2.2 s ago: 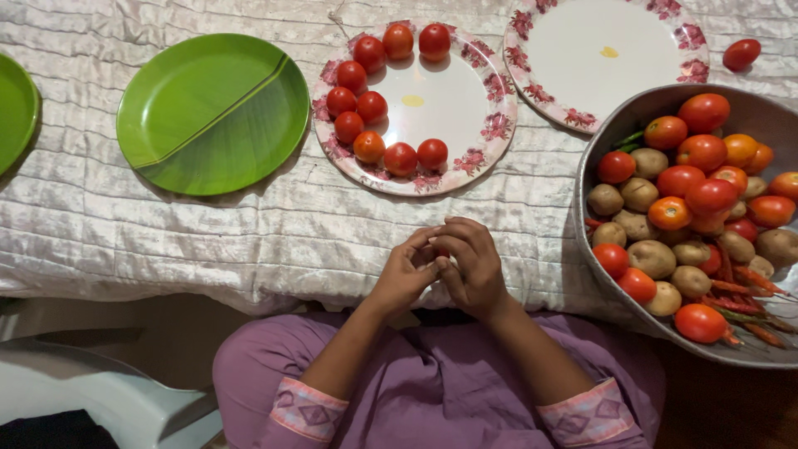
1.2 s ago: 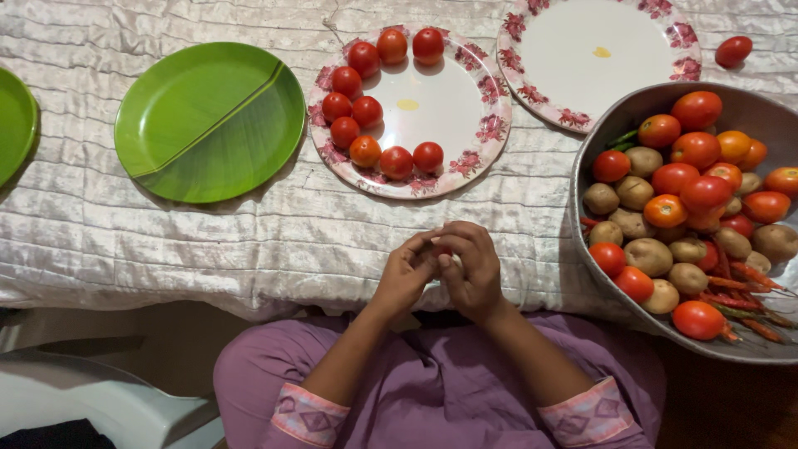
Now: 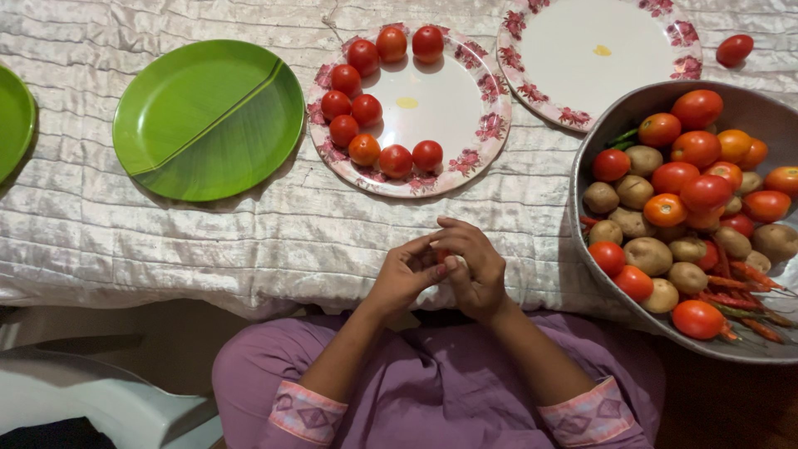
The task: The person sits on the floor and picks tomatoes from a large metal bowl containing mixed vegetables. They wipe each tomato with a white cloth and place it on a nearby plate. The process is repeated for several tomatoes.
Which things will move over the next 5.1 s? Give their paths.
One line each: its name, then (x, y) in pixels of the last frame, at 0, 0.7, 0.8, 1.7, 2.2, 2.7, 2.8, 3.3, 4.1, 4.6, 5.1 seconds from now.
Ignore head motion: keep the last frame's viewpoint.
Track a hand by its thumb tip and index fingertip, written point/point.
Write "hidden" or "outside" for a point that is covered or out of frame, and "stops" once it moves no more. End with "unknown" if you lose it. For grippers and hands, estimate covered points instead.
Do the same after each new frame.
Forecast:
small red tomato: (444, 256) (445, 259) (445, 259) (447, 261) (457, 257) (443, 235) (436, 233) (424, 152) (397, 130) stops
small white cloth: (456, 264) hidden hidden hidden hidden (466, 231) (468, 230) (486, 226) stops
left hand: (446, 269)/(451, 239) (450, 275)/(453, 243) (451, 273)/(455, 245) (448, 273)/(453, 244) (442, 265)/(448, 236) (437, 246)/(423, 214) (442, 245)/(428, 210) (432, 169)/(418, 139) (406, 136)/(389, 122) (409, 131)/(388, 118) (580, 157)/(572, 129)
right hand: (450, 256)/(440, 244) (455, 253)/(443, 245) (454, 255)/(442, 246) (456, 255)/(444, 248) (482, 231)/(447, 238) (451, 235)/(441, 218) (449, 231)/(442, 215) (468, 215)/(467, 207) (473, 213)/(469, 206) stops

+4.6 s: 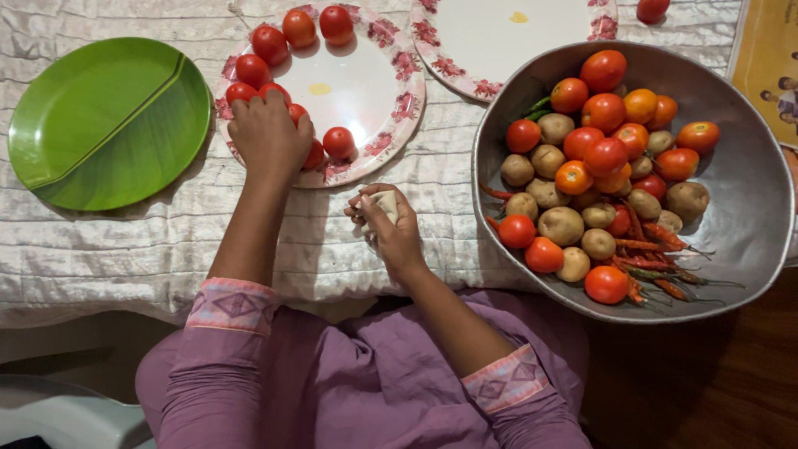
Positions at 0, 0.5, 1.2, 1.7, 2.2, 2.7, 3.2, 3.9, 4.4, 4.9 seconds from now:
red-orange tomato: (522, 136) (522, 136) (493, 161) (465, 185) (371, 228) (367, 228) (359, 228) (357, 229) (358, 219) (357, 220)
small white cloth: (382, 207) (379, 207) (377, 207) (361, 202) (360, 204) (353, 212) (364, 216) stops
left hand: (303, 119)/(279, 107) (449, 137)/(439, 109) (520, 167)/(532, 134) (464, 216)/(464, 161) (353, 255)/(349, 214) (346, 248)/(336, 220) (336, 254)/(320, 217) (342, 252)/(323, 223) (342, 245)/(318, 211) (339, 247)/(319, 212)
right hand: (366, 198)/(363, 192) (372, 201)/(370, 187) (366, 196)/(364, 187) (361, 204)/(362, 183) (381, 195)/(355, 189) (337, 232)/(340, 201) (358, 214)/(343, 204) (355, 221)/(345, 211) (358, 215)/(346, 200) (365, 208)/(343, 201)

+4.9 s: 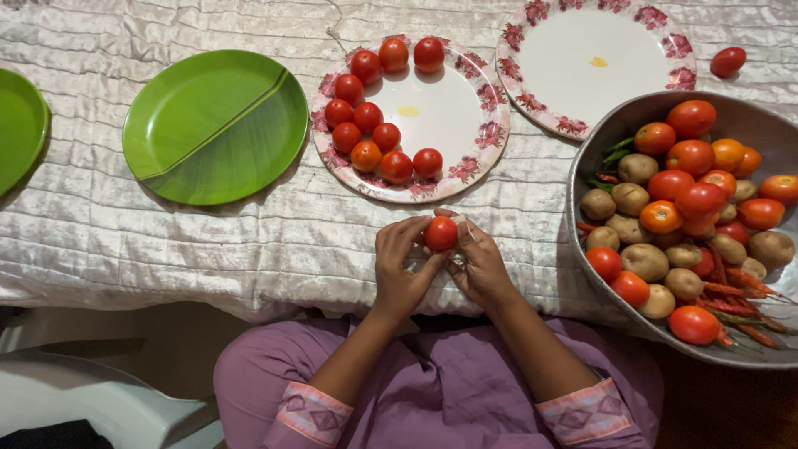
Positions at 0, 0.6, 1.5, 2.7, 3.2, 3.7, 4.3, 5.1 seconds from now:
red-orange tomato: (440, 233) (443, 237) (443, 235) (440, 230) (439, 235) (454, 252) (444, 246) (446, 246)
left hand: (440, 256)/(429, 221) (440, 261)/(434, 225) (447, 257)/(432, 221) (447, 253)/(426, 218) (444, 258)/(429, 221) (448, 277)/(446, 235) (439, 269)/(436, 231) (438, 266)/(440, 228)
right hand: (466, 221)/(439, 213) (450, 235)/(436, 213) (465, 220)/(439, 210) (458, 229)/(445, 210) (453, 242)/(444, 214) (476, 234)/(445, 219) (456, 243)/(441, 222) (450, 241)/(449, 219)

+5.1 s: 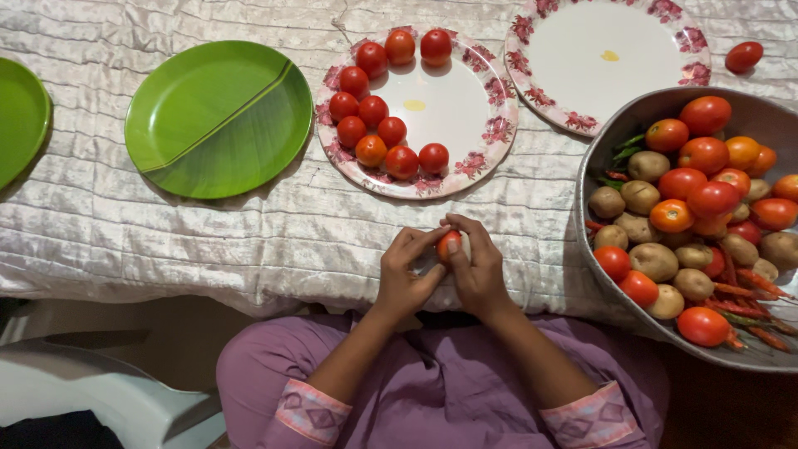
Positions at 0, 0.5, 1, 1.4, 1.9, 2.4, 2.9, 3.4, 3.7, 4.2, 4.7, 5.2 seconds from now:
red-orange tomato: (450, 246) (451, 251) (442, 247) (454, 255) (450, 254) (458, 261) (449, 245) (442, 233) (438, 233) (452, 245) (451, 239) (446, 241)
small white cloth: hidden (463, 237) (455, 252) (470, 249) (463, 255) (474, 251) (469, 242) (469, 238) (468, 240) (474, 239) (468, 256) (467, 256)
left hand: (442, 266)/(444, 227) (448, 271)/(446, 234) (432, 267)/(440, 231) (440, 271)/(446, 241) (440, 273)/(449, 237) (448, 276)/(450, 245) (441, 263)/(444, 236) (444, 257)/(433, 216) (432, 256)/(429, 217) (447, 266)/(439, 227) (450, 260)/(440, 229) (440, 260)/(439, 238)
right hand: (455, 241)/(453, 218) (467, 231)/(441, 227) (428, 260)/(445, 220) (433, 270)/(437, 232) (440, 264)/(451, 221) (440, 277)/(435, 238) (465, 245)/(437, 227) (457, 245)/(437, 222) (451, 244)/(437, 224) (458, 238)/(444, 212) (474, 223)/(447, 216) (470, 225)/(444, 221)

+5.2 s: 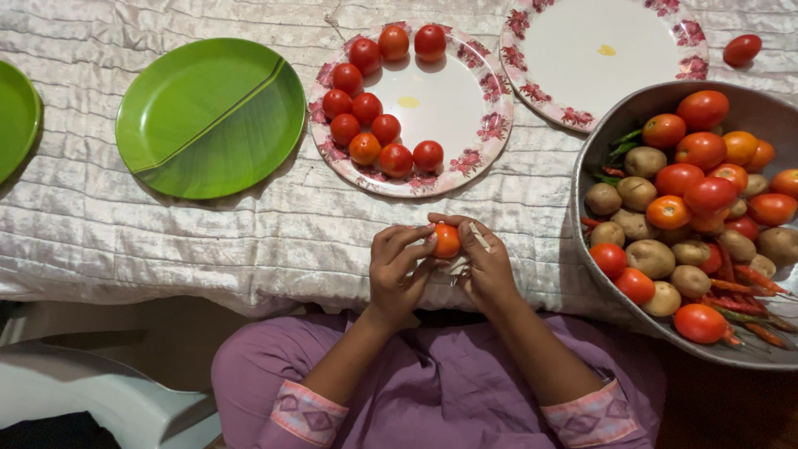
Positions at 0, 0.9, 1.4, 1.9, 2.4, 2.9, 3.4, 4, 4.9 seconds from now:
small white cloth: (465, 256) (467, 254) (467, 249) (470, 241) (460, 259) (462, 245) (461, 262) (471, 244) (465, 237)
left hand: (437, 259)/(436, 237) (450, 264)/(433, 222) (442, 264)/(435, 226) (448, 261)/(434, 223) (445, 261)/(439, 226) (451, 262)/(435, 223) (451, 257)/(434, 221) (445, 264)/(441, 226) (445, 264)/(443, 230)
right hand: (468, 224)/(442, 220) (469, 222)/(443, 211) (431, 256)/(445, 219) (458, 232)/(446, 213) (466, 225)/(440, 217) (460, 230)/(437, 222) (475, 222)/(449, 216) (451, 236)/(443, 221) (461, 229)/(445, 221)

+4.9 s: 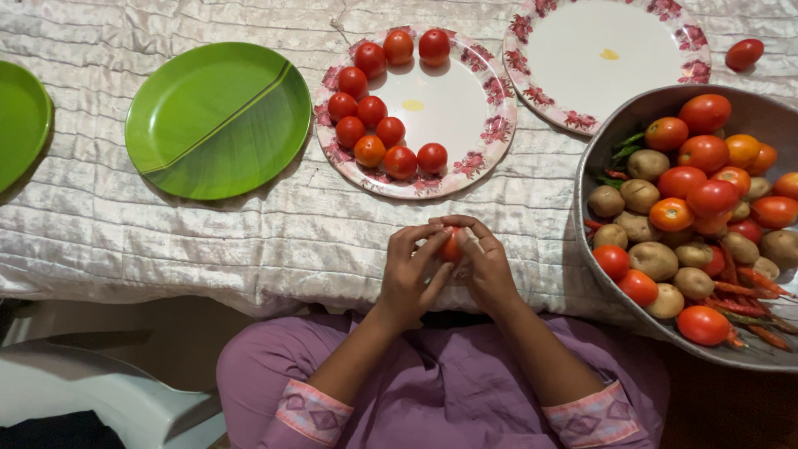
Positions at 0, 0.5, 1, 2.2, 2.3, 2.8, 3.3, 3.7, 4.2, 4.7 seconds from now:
red-orange tomato: (450, 243) (447, 237) (446, 237) (436, 228) (423, 202) (395, 68) (390, 81) stops
red tomato: (712, 197) (712, 197) (712, 197) (712, 197) (712, 197) (712, 197) (712, 197) (712, 197) (712, 197) (617, 199)
small white cloth: (468, 238) (460, 265) (461, 262) (467, 245) (467, 242) (467, 242) (465, 238) (466, 241) (463, 230) (459, 223)
left hand: (448, 265)/(445, 231) (452, 259)/(434, 222) (448, 260)/(436, 224) (441, 248)/(433, 212) (431, 220)/(425, 188) (402, 78)/(397, 52) (391, 90)/(393, 73) (394, 99)/(388, 76) (414, 85)/(394, 57) (719, 204)/(777, 165)
right hand: (463, 230)/(447, 221) (468, 227)/(446, 217) (470, 224)/(451, 217) (450, 233)/(451, 218) (461, 225)/(456, 217) (454, 225)/(446, 223) (453, 225)/(446, 221) (453, 226)/(446, 223) (446, 228)/(450, 209) (445, 220)/(437, 211)

